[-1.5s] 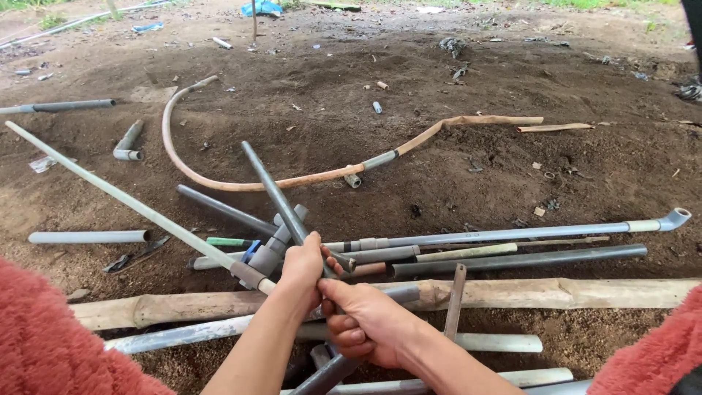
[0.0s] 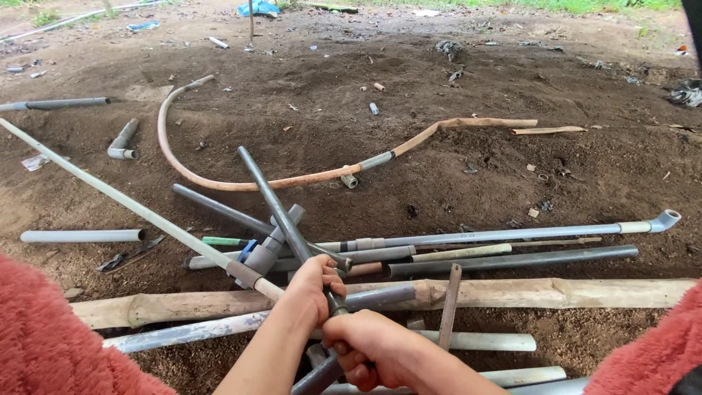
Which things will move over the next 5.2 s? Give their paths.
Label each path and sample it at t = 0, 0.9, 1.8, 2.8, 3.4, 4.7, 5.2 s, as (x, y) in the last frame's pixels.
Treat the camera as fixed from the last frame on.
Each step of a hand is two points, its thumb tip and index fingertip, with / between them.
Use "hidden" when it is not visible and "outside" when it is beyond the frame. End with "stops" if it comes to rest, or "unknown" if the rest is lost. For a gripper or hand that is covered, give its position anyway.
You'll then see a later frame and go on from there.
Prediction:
dark grey plastic pipe: (281, 215) (234, 211) (129, 178) (137, 191) (110, 216) (320, 138) (495, 216)
dirty olive-grey thin pipe: hidden (326, 308) (346, 313) (409, 305) (408, 283) (387, 253) (387, 253)
left hand: (336, 261)/(322, 266) (295, 239)/(281, 246) (233, 219)/(228, 227) (254, 219)/(256, 225) (201, 219)/(203, 222) (343, 235)/(344, 254) (369, 287)/(349, 283)
right hand: (330, 344)/(348, 340) (328, 338)/(330, 348) (361, 341)/(363, 347) (337, 293)/(337, 274) (439, 287)/(408, 288) (392, 205)/(401, 212) (407, 240)/(403, 250)

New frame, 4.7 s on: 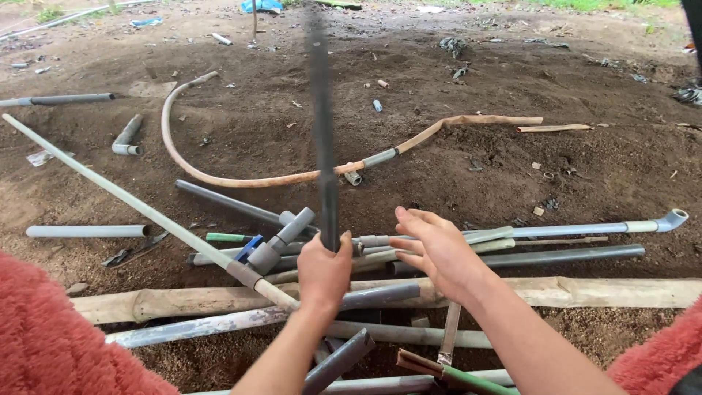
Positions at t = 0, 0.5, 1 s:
dark grey plastic pipe: (324, 137) (501, 217) (466, 248)
left hand: (347, 236)/(347, 255) (373, 289)/(353, 284) (315, 240)/(311, 235)
right hand: (397, 206)/(405, 213) (411, 241)/(407, 251) (349, 304)/(354, 299)

